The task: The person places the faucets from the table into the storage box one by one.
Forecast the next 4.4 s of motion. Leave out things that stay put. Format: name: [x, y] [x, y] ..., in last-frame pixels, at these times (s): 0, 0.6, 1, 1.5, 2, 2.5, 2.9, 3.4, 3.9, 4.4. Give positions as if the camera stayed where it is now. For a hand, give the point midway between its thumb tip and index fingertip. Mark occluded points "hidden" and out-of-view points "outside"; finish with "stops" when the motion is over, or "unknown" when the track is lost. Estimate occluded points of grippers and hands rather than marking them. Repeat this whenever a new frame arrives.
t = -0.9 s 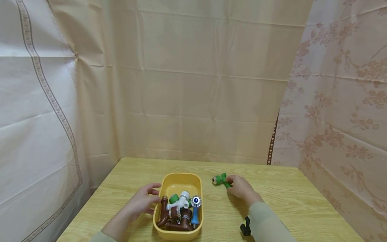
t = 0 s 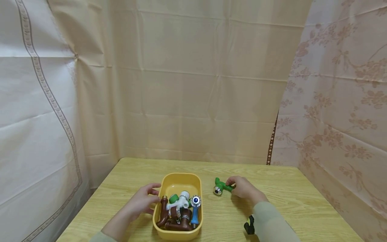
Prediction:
green plastic faucet: [221, 186] [221, 186] [221, 186] [221, 186] [220, 185] [220, 184] [220, 185] [220, 184] [219, 181] [217, 176]
right hand: [231, 189] [227, 176] [221, 175] [220, 180] [218, 183] [217, 186] [217, 187] [217, 187] [217, 184] [215, 178]

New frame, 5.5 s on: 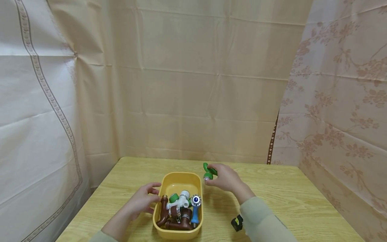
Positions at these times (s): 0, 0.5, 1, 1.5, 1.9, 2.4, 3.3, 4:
green plastic faucet: [209, 173] [205, 172] [198, 173] [190, 176] [184, 180] [183, 183] [180, 183] [180, 183]
right hand: [206, 174] [202, 174] [195, 175] [187, 178] [182, 183] [180, 185] [183, 181] unknown

